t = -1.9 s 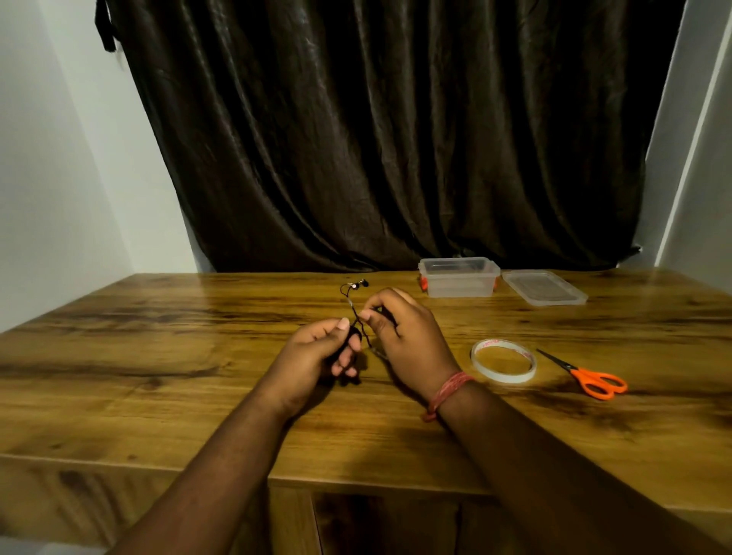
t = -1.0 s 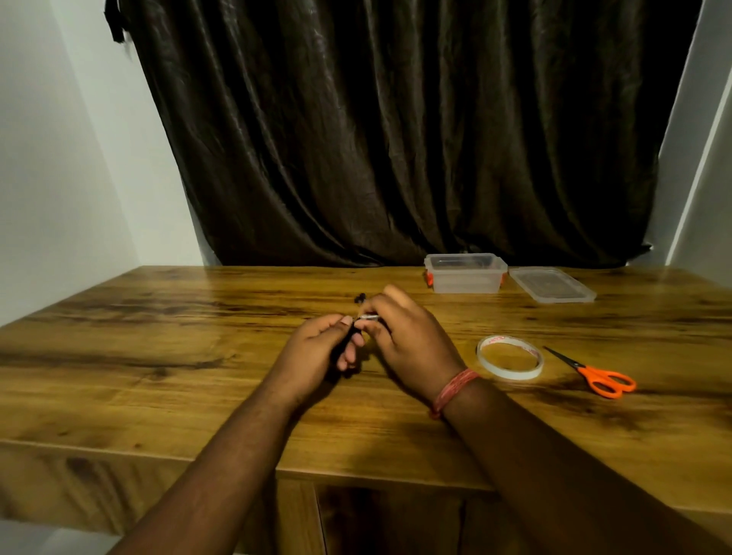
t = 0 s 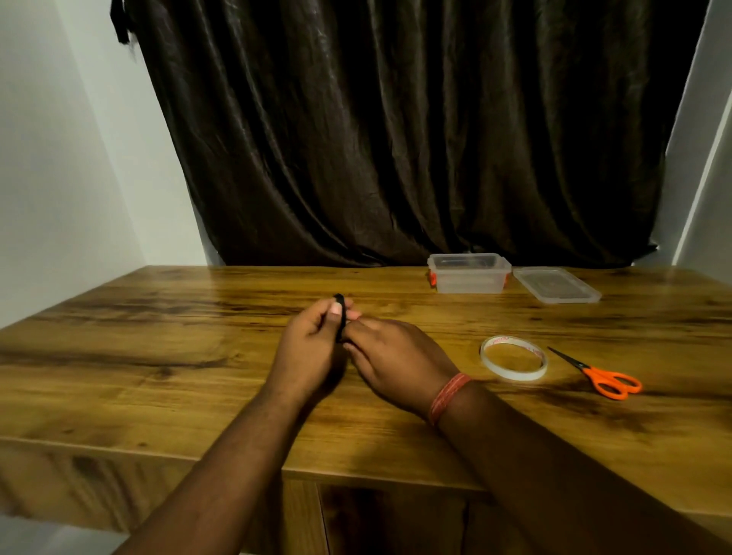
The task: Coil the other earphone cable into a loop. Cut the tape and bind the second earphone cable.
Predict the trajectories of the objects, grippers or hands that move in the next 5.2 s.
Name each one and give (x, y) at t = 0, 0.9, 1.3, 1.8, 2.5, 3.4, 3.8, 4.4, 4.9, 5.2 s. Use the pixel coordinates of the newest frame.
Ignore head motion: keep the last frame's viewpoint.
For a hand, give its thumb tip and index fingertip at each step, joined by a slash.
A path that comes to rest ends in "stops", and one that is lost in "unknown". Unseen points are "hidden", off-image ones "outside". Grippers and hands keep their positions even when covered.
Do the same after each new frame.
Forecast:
black earphones with silver remote: (341, 315) (325, 301) (350, 311) (359, 344) (370, 343) (375, 338) (375, 340) (360, 331) (353, 321) (352, 326)
white tape roll: (514, 358) (514, 358) (514, 358) (514, 358) (514, 358) (514, 358) (514, 358) (514, 358) (484, 361) (485, 359)
left hand: (336, 304)/(354, 305) (312, 291)/(330, 276) (350, 314)/(369, 321) (358, 322)/(373, 339) (355, 313)/(357, 315) (354, 321)/(367, 311) (357, 324)/(361, 318) (331, 298)/(348, 314) (339, 320)/(356, 312) (337, 321)/(353, 309)
right hand: (345, 345)/(341, 338) (345, 345)/(339, 337) (354, 334)/(352, 329) (364, 325)/(362, 323) (369, 313)/(370, 313) (370, 315)/(372, 315) (369, 316)/(370, 314) (412, 295)/(408, 288) (469, 361)/(480, 347) (476, 363)/(486, 348)

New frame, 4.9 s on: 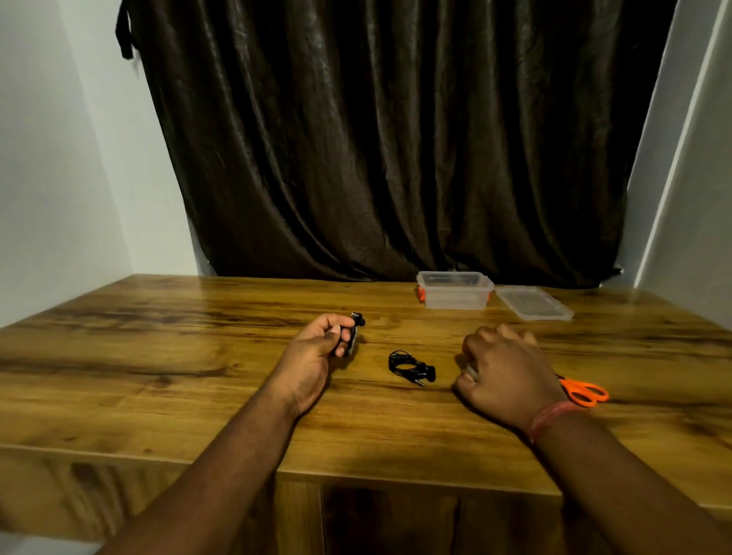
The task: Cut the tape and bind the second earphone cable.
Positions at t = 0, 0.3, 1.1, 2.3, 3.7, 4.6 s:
black earphones with silver remote: (352, 333) (351, 338) (350, 310) (358, 326) (348, 327) (333, 327)
white tape roll: (472, 371) (473, 369) (379, 331) (392, 334) (406, 331) (377, 357)
left hand: (338, 332)/(356, 324) (337, 332)/(352, 322) (378, 339)/(364, 321) (372, 337)/(369, 341) (338, 312)/(342, 315) (325, 316)/(331, 318)
right hand: (459, 371)/(468, 359) (465, 373)/(473, 359) (379, 342)/(381, 324) (392, 343)/(391, 320) (434, 327)/(424, 300) (497, 330)/(492, 319)

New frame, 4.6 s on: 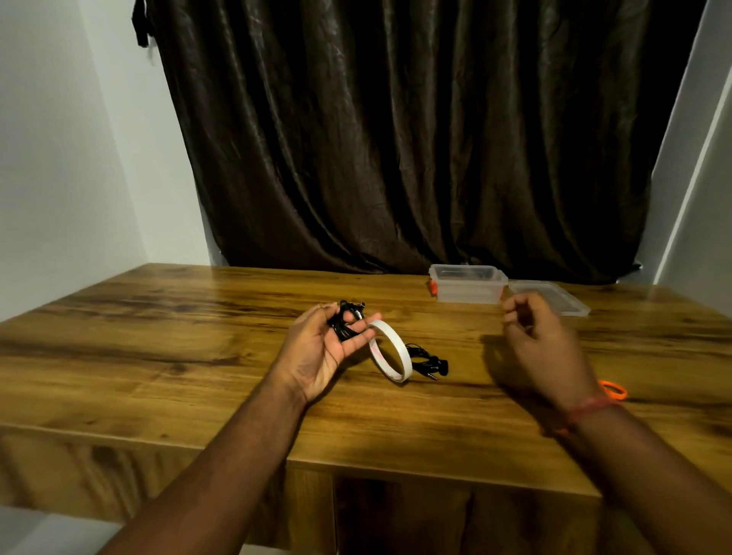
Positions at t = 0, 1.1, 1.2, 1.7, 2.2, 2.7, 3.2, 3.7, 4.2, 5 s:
black earphones with silver remote: (345, 319) (351, 325) (351, 324) (351, 324) (351, 325) (346, 320) (347, 322) (349, 323) (353, 324) (359, 333)
white tape roll: (390, 350) (393, 362) (393, 361) (394, 355) (394, 354) (382, 354) (386, 358) (387, 360) (384, 359) (504, 359)
orange-handled scissors: (611, 390) (527, 387) (514, 361) (367, 376) (367, 368) (370, 402) (551, 361) (563, 374) (584, 380) (584, 380)
left hand: (338, 308)/(344, 309) (343, 313)/(351, 316) (344, 312)/(352, 316) (347, 312)/(352, 317) (346, 311)/(352, 317) (341, 309)/(346, 311) (342, 311)/(348, 313) (344, 313)/(349, 316) (347, 314)/(353, 320) (350, 315)/(354, 324)
right hand: (512, 325)/(507, 314) (531, 388)/(547, 388) (508, 370)/(518, 374) (364, 360)/(340, 391) (360, 361)/(344, 385) (365, 400)/(364, 431) (546, 373)/(564, 383) (557, 369)/(577, 375) (375, 371)/(379, 357) (513, 374)/(502, 361)

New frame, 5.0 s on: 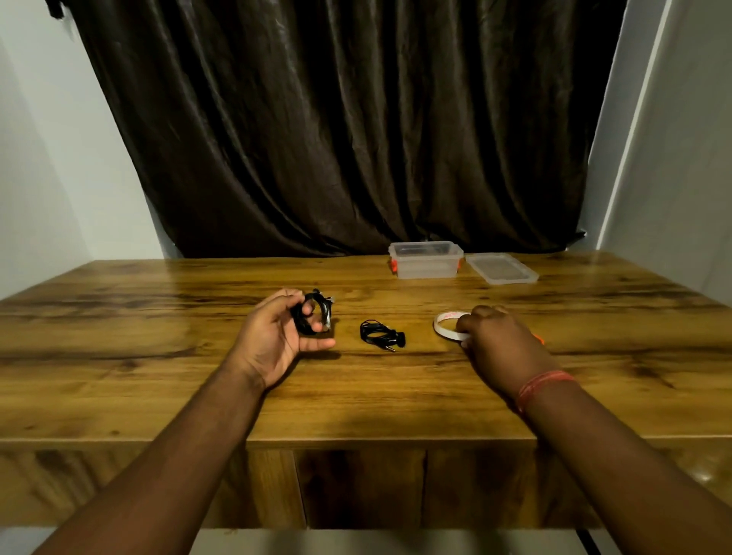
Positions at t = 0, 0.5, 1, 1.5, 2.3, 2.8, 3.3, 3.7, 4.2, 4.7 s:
black earphones with silver remote: (313, 312) (331, 329) (341, 325) (344, 323) (348, 344) (348, 334) (349, 325) stops
left hand: (304, 295)/(307, 303) (332, 314)/(334, 317) (344, 314)/(346, 321) (341, 317)/(344, 323) (344, 315)/(353, 329) (341, 316)/(345, 319) (342, 315)/(346, 317) (339, 312)/(341, 308) (338, 314)/(343, 318) (342, 316)/(346, 321)
right hand: (466, 340)/(456, 328) (338, 315)/(338, 319) (341, 326)/(347, 318) (352, 330)/(350, 322) (380, 300)/(379, 299) (370, 309)/(372, 311) (365, 318)/(366, 318) stops

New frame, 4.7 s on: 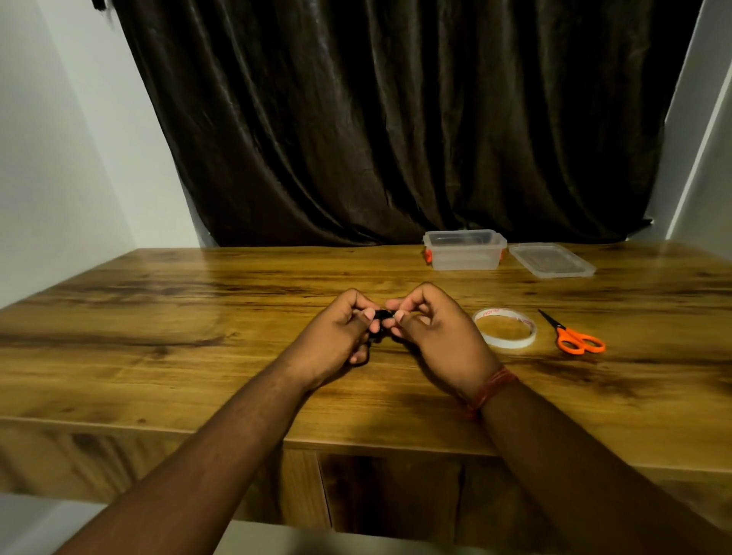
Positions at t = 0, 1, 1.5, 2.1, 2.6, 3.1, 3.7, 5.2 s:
black earphones with silver remote: (383, 318) (383, 326) (381, 326) (376, 327) (388, 332) (386, 325) (393, 316) (407, 336)
left hand: (372, 310)/(376, 315) (371, 309)/(378, 316) (372, 308)/(377, 314) (365, 300)/(364, 309) (383, 324)/(369, 316) (386, 320)/(377, 316) (392, 318)/(388, 316) (407, 322)/(402, 326)
right hand: (399, 314)/(400, 316) (396, 309)/(381, 304) (393, 314)/(380, 307) (382, 337)/(370, 304) (388, 330)/(377, 312) (393, 323)/(380, 304) (396, 321)/(390, 310) (415, 302)/(412, 290)

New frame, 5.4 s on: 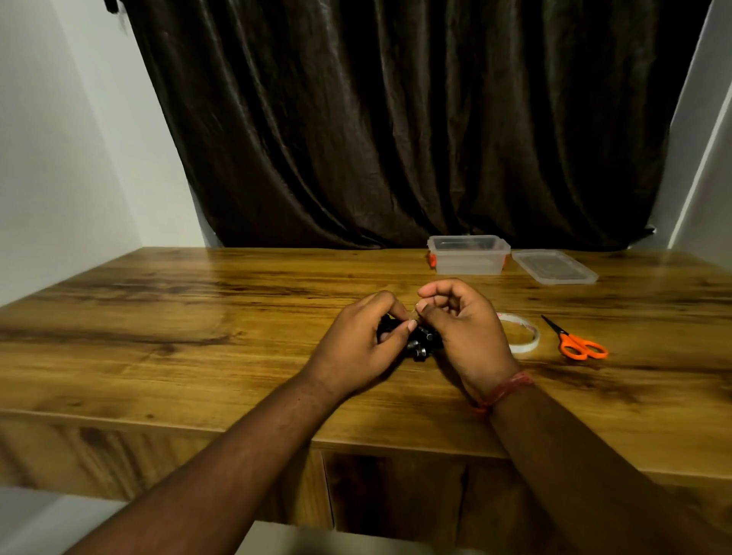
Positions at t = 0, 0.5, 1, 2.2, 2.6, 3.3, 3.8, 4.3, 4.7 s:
black earphones with silver remote: (409, 338) (403, 341) (390, 336) (398, 318) (381, 329) (363, 328) (368, 332) stops
left hand: (410, 324)/(405, 322) (399, 318)/(401, 321) (389, 311)/(394, 311) (390, 318)/(398, 306) (366, 318)/(366, 320) (348, 318)/(343, 322) (349, 315)/(342, 324) (348, 305)/(342, 314) (371, 314)/(349, 302)
right hand: (420, 305)/(419, 293) (408, 308)/(402, 298) (401, 317)/(391, 308) (402, 320)/(402, 311) (450, 286)/(453, 274) (416, 336)/(410, 324) (408, 334)/(416, 321) (400, 341)/(418, 323) (407, 354)/(430, 315)

